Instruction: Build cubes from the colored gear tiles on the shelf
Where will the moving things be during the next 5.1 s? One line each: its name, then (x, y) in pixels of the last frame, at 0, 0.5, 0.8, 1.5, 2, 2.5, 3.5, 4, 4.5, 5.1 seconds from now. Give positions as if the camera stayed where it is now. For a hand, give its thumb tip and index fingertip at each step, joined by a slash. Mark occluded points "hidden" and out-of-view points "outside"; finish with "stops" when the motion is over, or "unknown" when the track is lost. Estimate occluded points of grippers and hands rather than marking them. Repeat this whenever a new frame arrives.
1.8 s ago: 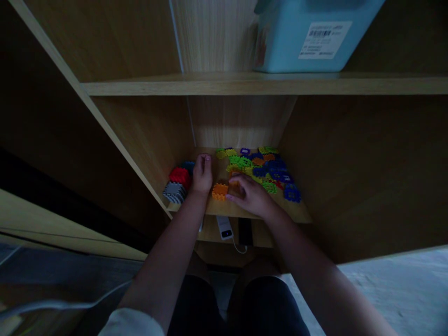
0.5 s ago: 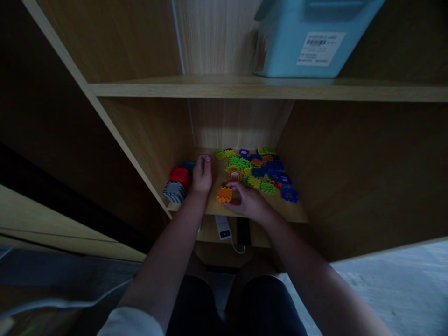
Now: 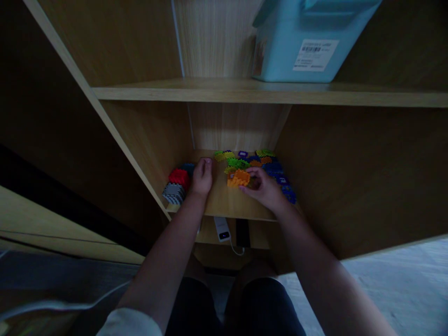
left hand: (208, 160)/(213, 165) (221, 164)/(223, 167) (231, 185)/(227, 166) (232, 185)/(228, 168) (233, 184)/(228, 168) (233, 183)/(229, 168) (233, 182)/(229, 167) stops
right hand: (240, 187)/(245, 173) (235, 178)/(240, 164) stops

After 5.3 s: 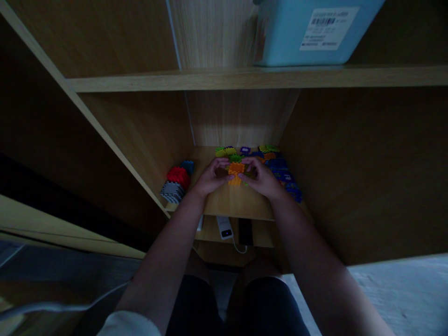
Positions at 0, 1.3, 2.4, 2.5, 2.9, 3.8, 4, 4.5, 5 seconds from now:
left hand: (234, 178)/(228, 161) (226, 170)/(223, 160) (231, 178)/(228, 163) (227, 176)/(226, 163) (228, 175)/(225, 163) (224, 174)/(223, 164) (223, 174)/(223, 164) (223, 173)/(223, 164) (215, 162)/(217, 158)
right hand: (239, 175)/(241, 163) (248, 169)/(246, 163) (242, 177)/(243, 164) (245, 178)/(243, 164) (246, 175)/(243, 164) (261, 166)/(260, 161) (257, 167)/(256, 163) (257, 165)/(257, 158) (261, 158)/(260, 156)

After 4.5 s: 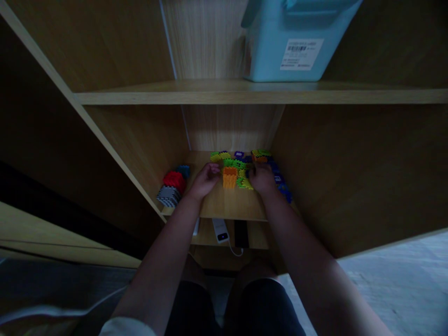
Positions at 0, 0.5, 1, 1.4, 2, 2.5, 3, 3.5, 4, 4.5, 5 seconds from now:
orange gear tile: (253, 161) (247, 159) (238, 172) (235, 171) (235, 173) (235, 173) (234, 167) (231, 169) stops
left hand: (218, 177)/(218, 168) (210, 166)/(212, 163) (232, 177)/(234, 169) (229, 178)/(232, 175) (233, 181)/(237, 179) (233, 181)/(236, 180) (231, 182)/(217, 159) (229, 179)/(220, 159) (229, 179)/(221, 161) (230, 180)/(221, 162) (222, 170)/(217, 162)
right hand: (251, 169)/(250, 162) (253, 162)/(252, 160) (245, 171)/(244, 169) (246, 170)/(245, 169) (240, 176)/(239, 174) (238, 183)/(237, 175) (238, 171)/(242, 166) (235, 174)/(237, 169) (235, 175)/(236, 171) (238, 171)/(239, 167) (256, 162)/(261, 161)

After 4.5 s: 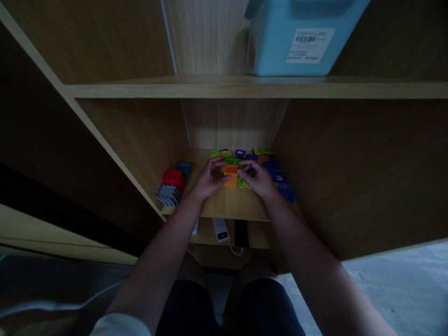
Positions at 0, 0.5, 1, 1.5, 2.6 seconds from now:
orange gear tile: (263, 159) (261, 160) (259, 160) (254, 159) (251, 165)
left hand: (231, 178)/(222, 160) (222, 168)/(218, 160) (219, 165)/(216, 162) stops
right hand: (239, 170)/(240, 166) (257, 161)/(262, 160) (261, 162)/(261, 162) (256, 164)/(254, 161) (252, 164)/(256, 161)

